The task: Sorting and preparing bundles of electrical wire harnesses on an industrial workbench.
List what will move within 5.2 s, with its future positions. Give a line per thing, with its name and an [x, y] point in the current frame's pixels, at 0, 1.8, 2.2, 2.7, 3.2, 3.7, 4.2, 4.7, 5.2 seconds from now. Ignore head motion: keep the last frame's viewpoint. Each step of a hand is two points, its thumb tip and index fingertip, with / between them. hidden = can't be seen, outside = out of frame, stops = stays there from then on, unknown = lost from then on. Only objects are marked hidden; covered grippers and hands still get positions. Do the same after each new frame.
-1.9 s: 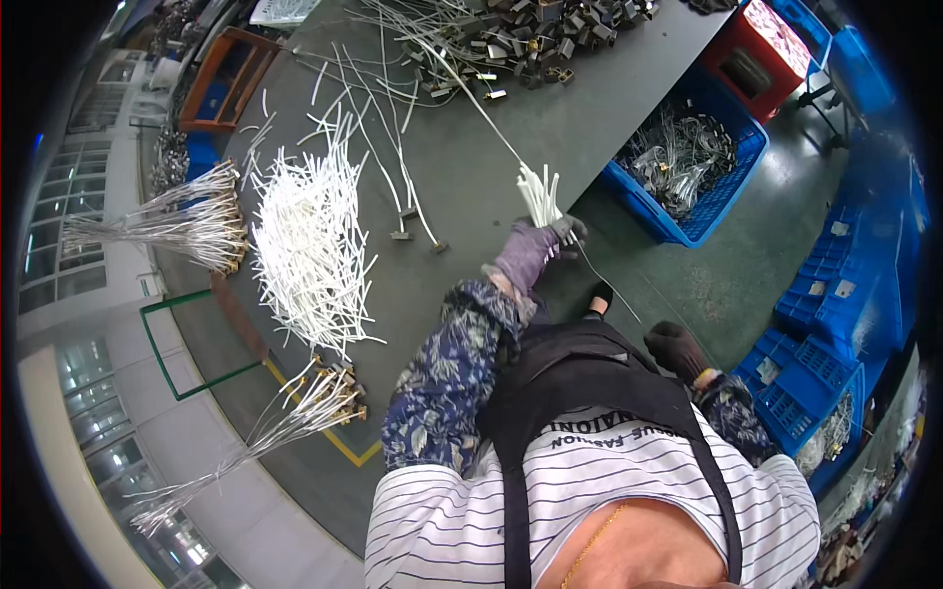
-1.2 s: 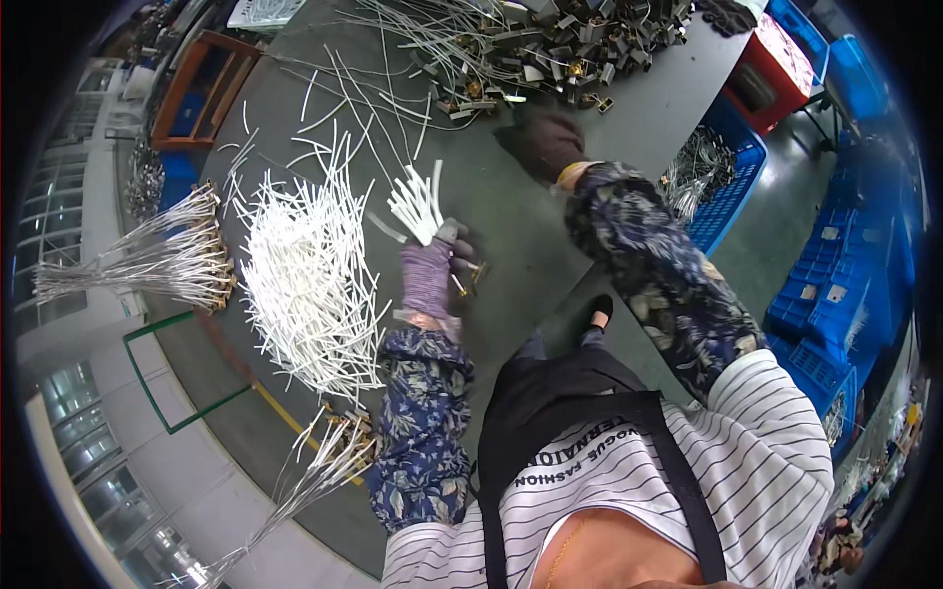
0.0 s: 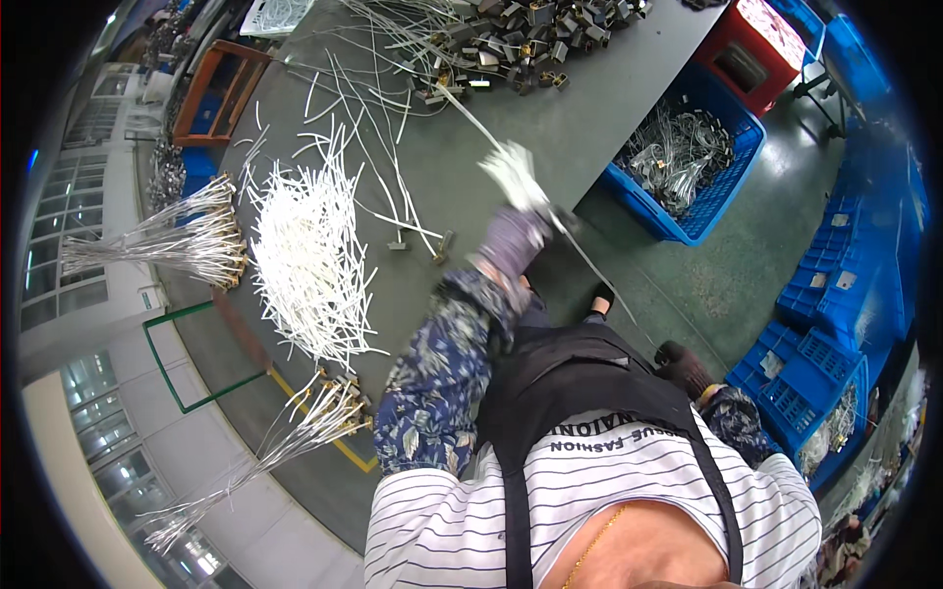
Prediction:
bunch of short white sleeves: [516, 180] [336, 146] [317, 153] [341, 170] [373, 188] [413, 170] [324, 144] [358, 173] [320, 173]
wire with metal connector: hidden [513, 226] [510, 233] [475, 219] [392, 183] hidden hidden hidden hidden
wire with metal connector: hidden hidden hidden hidden hidden [412, 160] [500, 223] [486, 235] [463, 233]
left hand: [495, 166]/[486, 155] [364, 124]/[377, 121] [339, 132]/[352, 131] [390, 172]/[407, 175] [396, 197]/[403, 207] [433, 158]/[449, 156] [343, 118]/[360, 116] [385, 156]/[400, 155] [345, 157]/[358, 156]
right hand: [658, 376]/[662, 360] [670, 346]/[673, 350] [683, 344]/[686, 347] [636, 302]/[637, 300] [435, 142]/[424, 102] [590, 274]/[585, 267] [667, 352]/[672, 359] [677, 359]/[682, 366] [671, 351]/[677, 357]

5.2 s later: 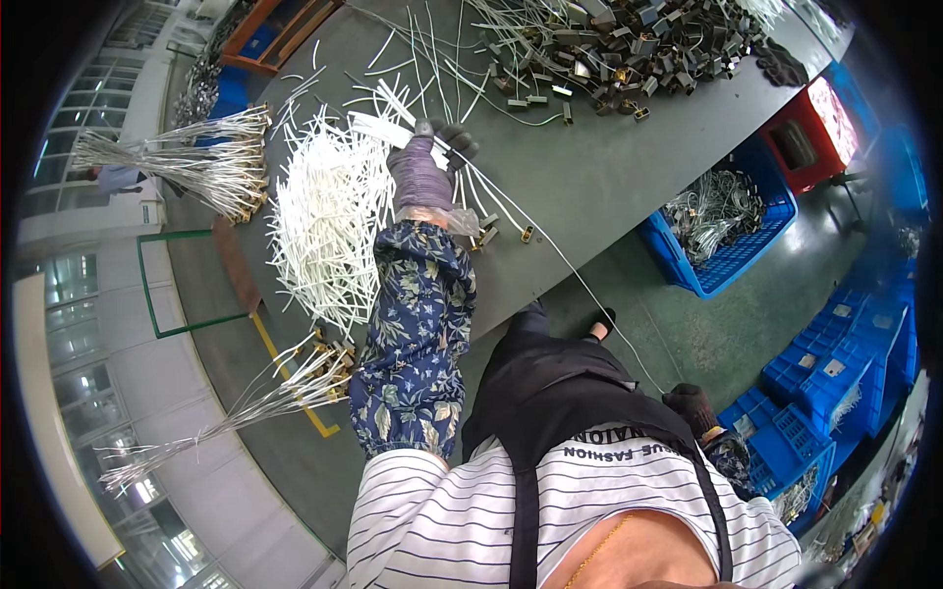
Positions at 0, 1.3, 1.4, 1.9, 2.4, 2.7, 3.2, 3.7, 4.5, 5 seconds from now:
bunch of short white sleeves: [392, 130] [433, 161] [432, 155] [479, 150] [432, 102] [471, 165] [447, 140] [387, 143] [411, 157] [481, 189]
wire with metal connector: [545, 239] [455, 141] [455, 141] hidden hidden hidden hidden hidden hidden hidden
wire with metal connector: hidden [472, 100] [489, 97] [565, 231] [576, 255] [568, 244] [557, 247] [554, 262] [548, 264] [527, 223]
left hand: [423, 122]/[437, 126] [453, 175]/[451, 188] [465, 169]/[465, 177] [508, 144]/[520, 148] [475, 105]/[488, 112] [512, 174]/[528, 185] [494, 147]/[507, 158] [426, 137]/[443, 138] [461, 161]/[480, 167] [519, 207]/[509, 199]
right hand: [666, 397]/[669, 404] [535, 156]/[547, 116] [560, 145]/[568, 121] [645, 408]/[651, 411] [665, 409]/[667, 415] [661, 400]/[663, 407] [661, 399]/[663, 404] [666, 405]/[669, 409] [666, 400]/[669, 404] [616, 315]/[618, 307]

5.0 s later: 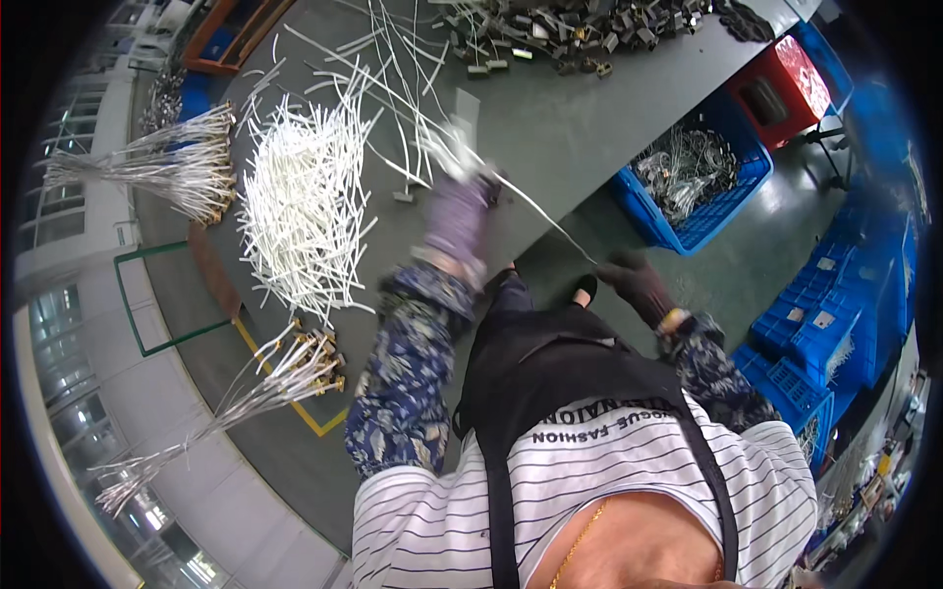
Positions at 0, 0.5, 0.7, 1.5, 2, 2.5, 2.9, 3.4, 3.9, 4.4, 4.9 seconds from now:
bunch of short white sleeves: [454, 152] [422, 146] [408, 142] [448, 85] [350, 95] [472, 123] [435, 144] [423, 133] [432, 75] [375, 75] [393, 122]
wire with metal connector: hidden hidden [508, 42] [586, 219] [549, 210] [563, 201] [444, 150] hidden hidden hidden hidden
wire with metal connector: hidden hidden hidden hidden hidden hidden hidden [499, 45] [567, 196] [552, 204] [509, 182]
left hand: [494, 166]/[483, 161] [444, 165]/[450, 158] [443, 135]/[464, 141] [497, 81]/[507, 82] [388, 73]/[401, 69] [472, 154]/[482, 155] [471, 157]/[458, 164] [452, 127]/[468, 134] [477, 78]/[497, 81] [417, 69]/[433, 69] [444, 120]/[469, 123]
right hand: [603, 271]/[604, 264] [510, 86]/[512, 77] [552, 126]/[552, 117] [664, 363]/[663, 367] [664, 349]/[663, 354] [642, 321]/[641, 328] [531, 170]/[533, 159] [527, 136]/[530, 133] [653, 357]/[651, 368] [660, 352]/[661, 365] [626, 292]/[622, 289]

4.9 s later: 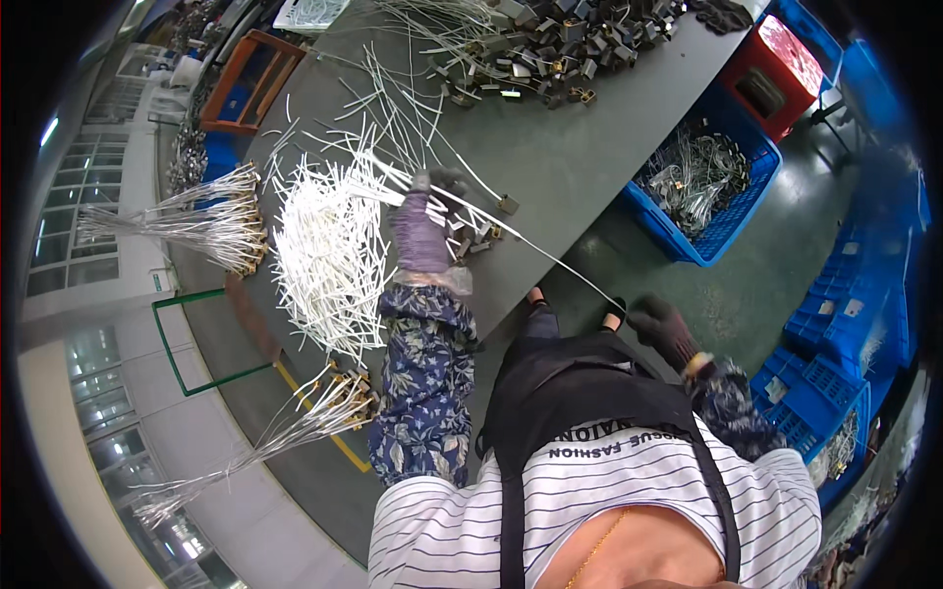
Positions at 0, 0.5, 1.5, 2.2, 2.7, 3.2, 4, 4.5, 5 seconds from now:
bunch of short white sleeves: [386, 186] [409, 207] [399, 148] [468, 193] [330, 195] [448, 192] [395, 199] [359, 198] [419, 201]
wire with metal connector: hidden hidden [545, 243] [544, 245] [504, 260] [536, 322] [534, 285] [525, 300] [529, 278]
left hand: [431, 177]/[455, 176] [434, 214]/[439, 220] [427, 136]/[443, 130] [496, 189]/[511, 194] [344, 174]/[360, 167] [490, 193]/[499, 199] [420, 188]/[434, 186] [381, 179]/[399, 176] [467, 200]/[487, 207]
right hand: [631, 314]/[629, 311] [459, 150]/[475, 132] [670, 381]/[671, 380] [659, 364]/[658, 362] [662, 367]/[663, 365] [673, 375]/[676, 373] [689, 378]/[692, 383] [685, 379]/[688, 383] [672, 365]/[677, 367]

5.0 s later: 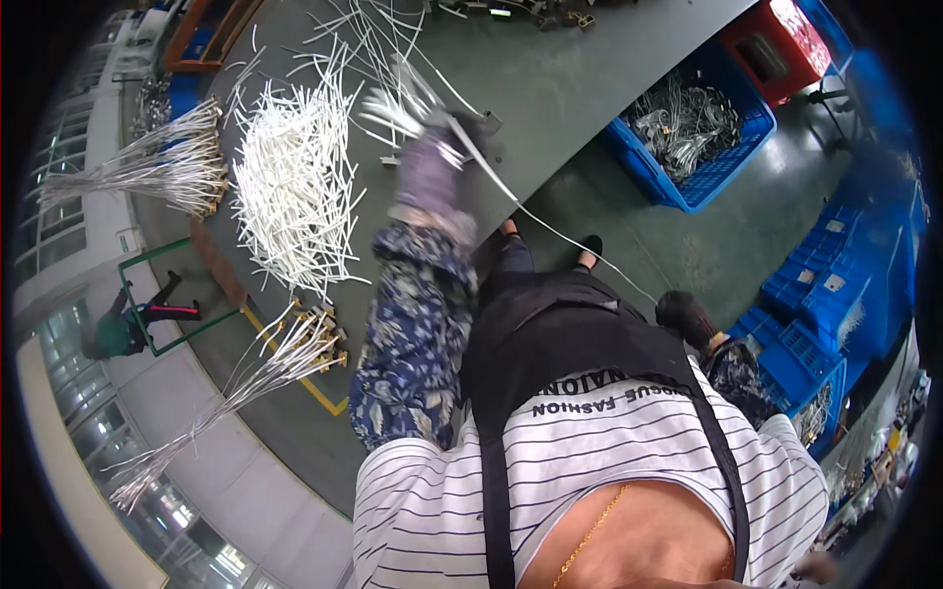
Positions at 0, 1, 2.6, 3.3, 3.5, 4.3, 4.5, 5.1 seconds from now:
bunch of short white sleeves: [402, 112] [369, 103] [455, 104] [412, 114] [473, 106] [364, 41] [371, 44] [455, 111]
wire with metal connector: hidden [429, 18] [435, 99] hidden hidden hidden hidden hidden
wire with metal connector: hidden hidden hidden [482, 15] [504, 56] [560, 166] [556, 174] [443, 110]
left hand: [456, 113]/[476, 122] [395, 101]/[410, 108] [459, 123]/[457, 137] [448, 106]/[465, 114] [503, 106]/[519, 110] [395, 23]/[410, 23] [407, 27]/[424, 31] [476, 111]/[472, 120]
right hand: [657, 309]/[661, 312] [486, 52]/[491, 50] [518, 178]/[525, 154] [546, 80]/[549, 69] [571, 181]/[575, 178] [674, 332]/[682, 336] [671, 329]/[679, 333] [572, 184]/[574, 167]

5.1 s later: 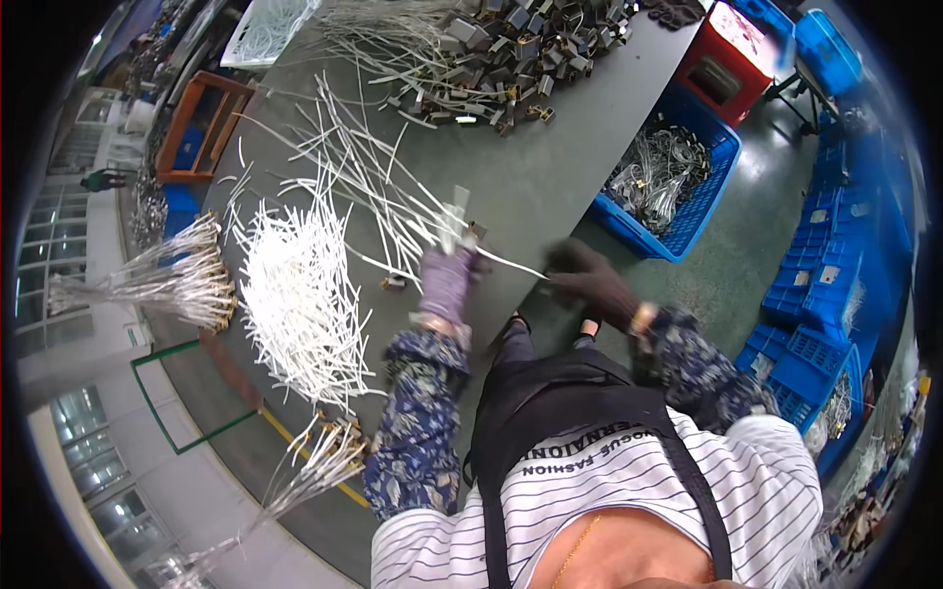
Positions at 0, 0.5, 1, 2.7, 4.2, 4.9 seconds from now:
bunch of short white sleeves: [449, 227] [364, 227] [431, 189] [521, 273] [496, 198] [432, 168]
wire with metal connector: hidden hidden [535, 282] [499, 229] hidden hidden
wire with metal connector: hidden hidden hidden hidden [536, 233] [556, 267]
left hand: [469, 225]/[466, 232] [406, 227]/[411, 210] [495, 211]/[512, 213] [557, 293]/[550, 278] [515, 208]/[526, 211] [462, 172]/[478, 176]
right hand: [567, 282]/[567, 263] [520, 136]/[529, 131] [623, 363]/[629, 362] [655, 366]/[656, 367] [646, 382]/[650, 379] [680, 387]/[679, 389]

